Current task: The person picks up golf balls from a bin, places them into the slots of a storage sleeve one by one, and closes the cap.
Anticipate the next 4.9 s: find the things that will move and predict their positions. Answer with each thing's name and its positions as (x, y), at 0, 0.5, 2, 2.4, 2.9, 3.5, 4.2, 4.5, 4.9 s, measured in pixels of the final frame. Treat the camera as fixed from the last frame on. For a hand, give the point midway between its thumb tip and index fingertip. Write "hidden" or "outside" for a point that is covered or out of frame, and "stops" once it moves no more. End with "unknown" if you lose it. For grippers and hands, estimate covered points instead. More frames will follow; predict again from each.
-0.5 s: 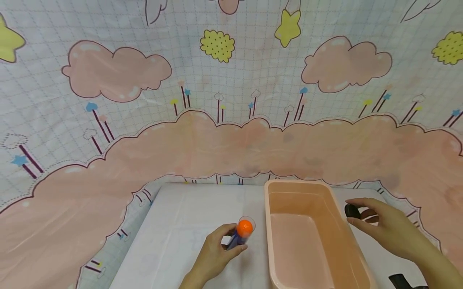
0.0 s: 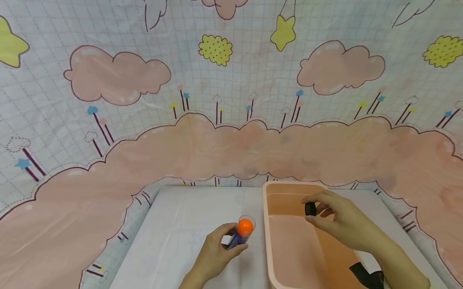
clear golf ball sleeve with orange balls: (242, 232) (243, 231) (246, 235) (246, 235) (245, 236) (243, 229) (242, 222) (237, 223) (230, 228)
black round cap: (310, 209) (280, 216) (248, 212) (249, 211) (248, 215) (247, 212) (246, 204) (239, 204) (232, 212)
left hand: (241, 235) (242, 233) (245, 230) (246, 230) (245, 230) (244, 225) (243, 216) (239, 218) (231, 224)
right hand: (298, 211) (271, 220) (240, 218) (242, 217) (242, 222) (238, 219) (236, 211) (230, 211) (221, 220)

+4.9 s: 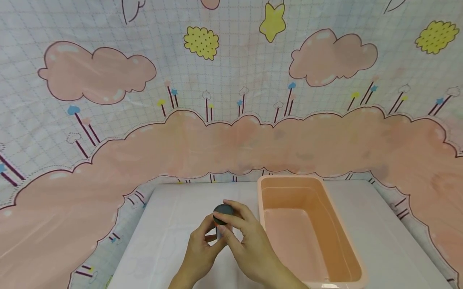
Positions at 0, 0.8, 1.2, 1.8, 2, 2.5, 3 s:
black round cap: (224, 214) (218, 223) (219, 222) (220, 219) stops
left hand: (223, 224) (218, 231) (220, 229) (220, 225) (221, 223) (220, 223) (208, 224)
right hand: (211, 222) (209, 237) (214, 235) (217, 233) (217, 232) (216, 232) (208, 231)

